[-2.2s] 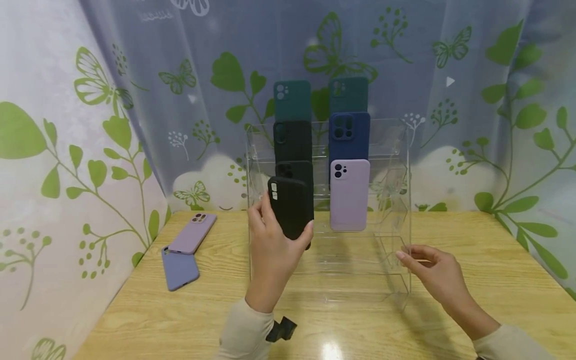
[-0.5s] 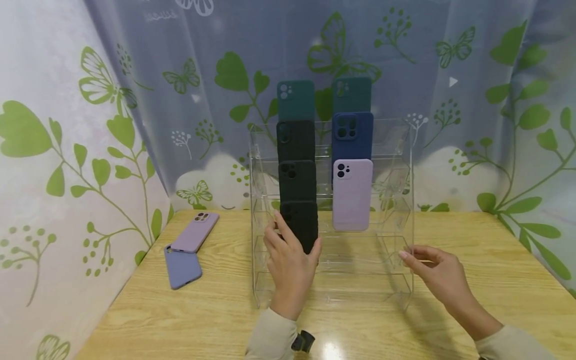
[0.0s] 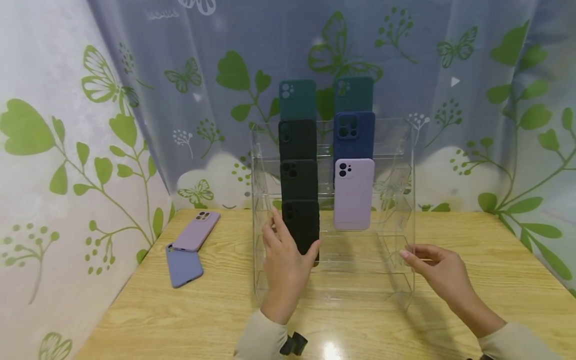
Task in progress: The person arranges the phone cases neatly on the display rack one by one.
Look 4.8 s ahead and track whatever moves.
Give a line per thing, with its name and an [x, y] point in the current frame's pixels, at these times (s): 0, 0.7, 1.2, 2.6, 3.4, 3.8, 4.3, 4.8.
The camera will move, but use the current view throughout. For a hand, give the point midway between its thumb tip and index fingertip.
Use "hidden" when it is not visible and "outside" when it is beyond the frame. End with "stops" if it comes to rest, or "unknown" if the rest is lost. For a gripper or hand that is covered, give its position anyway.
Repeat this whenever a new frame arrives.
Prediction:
lilac phone case with large camera cutout: [196, 231] [196, 231] [200, 230] [199, 231] [187, 249] [186, 253] [192, 249] [193, 248]
left hand: [297, 221] [233, 229] [206, 227] [197, 237] [182, 256] [180, 262] [199, 241] [202, 239]

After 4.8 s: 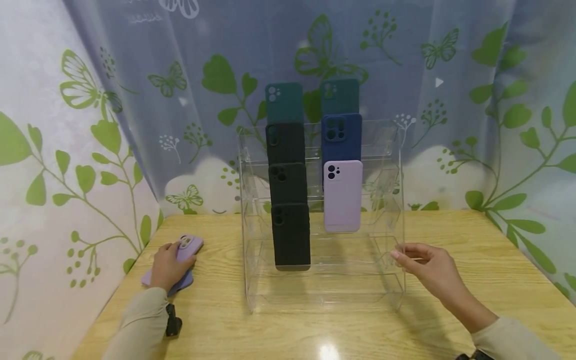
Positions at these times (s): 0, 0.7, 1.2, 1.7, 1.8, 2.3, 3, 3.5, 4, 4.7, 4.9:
lilac phone case with large camera cutout: [183, 255] [180, 248] [174, 238] [176, 231] [178, 229] [194, 220] [233, 211] [282, 207] [325, 211] [342, 226] [346, 230]
left hand: [192, 245] [186, 240] [179, 230] [183, 218] [185, 216] [198, 206] [236, 198] [282, 191] [323, 195] [339, 212] [343, 215]

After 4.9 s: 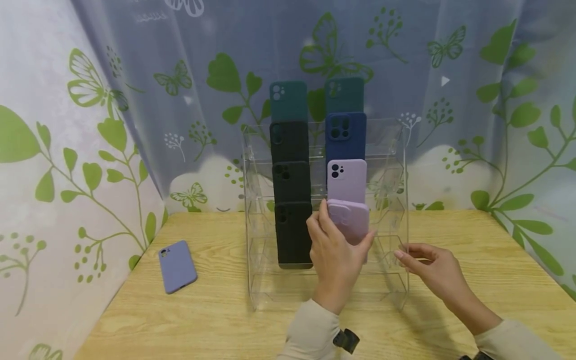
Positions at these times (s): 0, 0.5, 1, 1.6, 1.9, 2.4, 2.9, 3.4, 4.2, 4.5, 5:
left hand: [347, 214] [344, 215] [354, 215] [349, 215] [348, 216] [348, 218] [339, 216] [281, 211] [204, 230] [191, 242] [185, 251]

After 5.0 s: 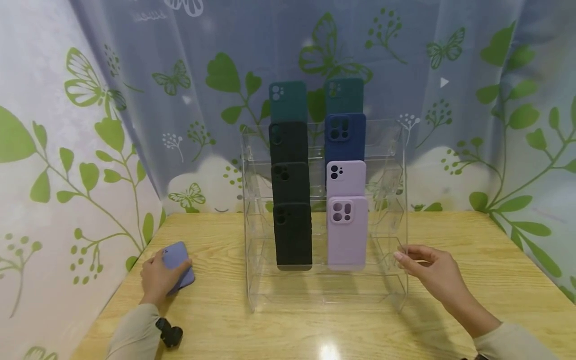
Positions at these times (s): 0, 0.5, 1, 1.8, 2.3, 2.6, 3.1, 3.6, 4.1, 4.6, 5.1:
periwinkle blue phone case: [177, 263] [177, 266] [178, 265] [168, 248] [166, 234] [176, 232] [188, 233] hidden [240, 248] [282, 257] [301, 265]
left hand: [182, 252] [184, 255] [185, 255] [173, 238] [167, 221] [176, 217] [193, 214] [211, 217] [240, 223] [281, 236] [298, 247]

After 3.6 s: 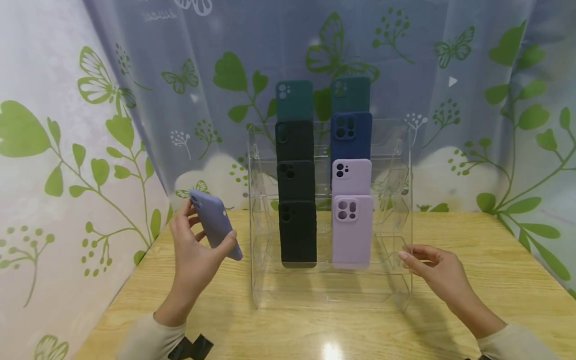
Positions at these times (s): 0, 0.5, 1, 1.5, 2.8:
periwinkle blue phone case: [216, 224] [248, 232] [287, 249] [305, 260] [303, 267]
left hand: [218, 213] [246, 220] [286, 233] [302, 245] [302, 252]

